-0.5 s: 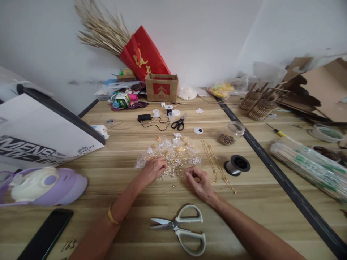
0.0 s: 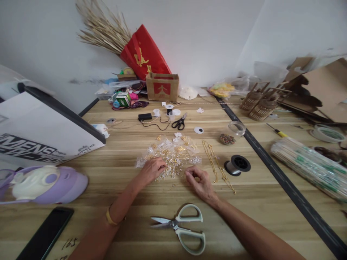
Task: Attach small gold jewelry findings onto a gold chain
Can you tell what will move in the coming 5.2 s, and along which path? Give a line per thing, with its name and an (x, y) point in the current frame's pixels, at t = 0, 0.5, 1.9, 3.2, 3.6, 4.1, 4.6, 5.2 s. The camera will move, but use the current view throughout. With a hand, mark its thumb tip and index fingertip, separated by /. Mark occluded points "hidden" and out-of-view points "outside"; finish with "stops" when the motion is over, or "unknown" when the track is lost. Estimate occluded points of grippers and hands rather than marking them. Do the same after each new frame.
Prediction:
large white-handled scissors: (182, 226) (182, 226) (182, 226) (187, 236) (190, 257) (195, 253) stops
thin strand with gold beads: (184, 174) (183, 174) hidden (188, 182) stops
left hand: (164, 167)/(166, 170) (164, 166)/(165, 169) (179, 192)/(174, 193) (177, 217)/(177, 224) (175, 224)/(175, 230) (177, 214)/(179, 216) (179, 208)/(183, 210) (187, 211)/(186, 210)
right hand: (187, 173)/(186, 178) (187, 173)/(186, 178) (177, 191)/(175, 191) (184, 217)/(183, 218) (183, 228)/(184, 229) (185, 214)/(188, 216) (189, 205)/(190, 210) (193, 208)/(193, 209)

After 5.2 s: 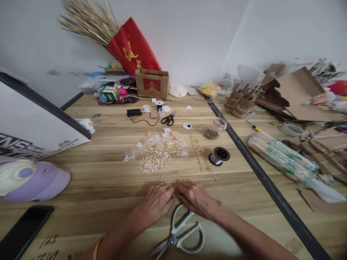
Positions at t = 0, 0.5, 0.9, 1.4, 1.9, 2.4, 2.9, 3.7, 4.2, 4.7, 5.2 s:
thin strand with gold beads: (175, 173) (175, 173) (175, 173) (175, 173) (175, 173) (175, 173) (170, 178) (162, 189) (163, 191) (163, 191) (163, 195)
left hand: (173, 198)/(172, 198) (179, 195)/(181, 188) (178, 193)/(177, 197) (164, 197)/(167, 201) (160, 198)/(164, 197) (158, 195)/(162, 195) (157, 194)/(161, 193) (160, 190)/(160, 193) (161, 192)/(162, 195) (160, 194)/(160, 197) (161, 198)/(159, 199)
right hand: (178, 195)/(179, 197) (180, 192)/(178, 191) (182, 190)/(184, 192) (199, 185)/(190, 185) (195, 192)/(183, 185) (177, 206)/(171, 194) (175, 203)/(171, 198) (163, 195)/(158, 184) (164, 192)/(163, 194) (164, 194)/(167, 200) (163, 197)/(165, 203)

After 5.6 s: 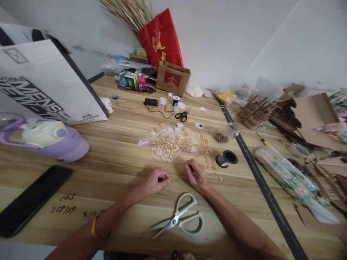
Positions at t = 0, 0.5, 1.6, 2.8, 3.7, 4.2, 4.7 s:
left hand: (168, 181)/(169, 184) (167, 180)/(167, 183) (169, 187)/(172, 187) (177, 158)/(178, 160) (182, 154)/(181, 160) (181, 162)/(178, 163) (181, 170)/(181, 172)
right hand: (187, 167)/(184, 168) (187, 165)/(185, 167) (193, 160)/(186, 158) (196, 158)/(195, 158) (198, 157)/(199, 160) (200, 159)/(200, 161) (187, 170)/(184, 167)

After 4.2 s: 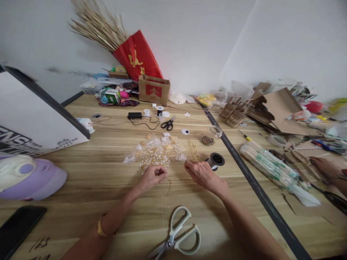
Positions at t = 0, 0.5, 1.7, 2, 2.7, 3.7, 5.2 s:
left hand: (169, 175)/(166, 176) (170, 183)/(170, 185) (167, 181)/(165, 184) (166, 180)/(164, 184) (166, 181)/(166, 185) (166, 177)/(165, 179) (166, 193)/(167, 197)
right hand: (188, 168)/(188, 170) (176, 183)/(172, 180) (170, 181)/(170, 185) (170, 183)/(171, 179) (169, 181)/(168, 185) (171, 176)/(169, 178) (175, 183)/(174, 185)

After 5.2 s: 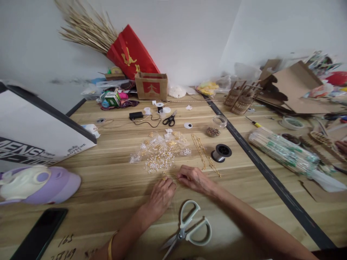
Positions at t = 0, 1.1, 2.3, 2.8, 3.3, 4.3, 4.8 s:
left hand: (173, 189)/(174, 193) (176, 180)/(176, 183) (178, 175)/(178, 176) stops
right hand: (180, 178)/(179, 181) (178, 182)/(179, 184) (177, 174)/(179, 174) (177, 172)/(180, 174) (181, 171)/(183, 175) (180, 173)/(180, 176) (180, 173)/(181, 177)

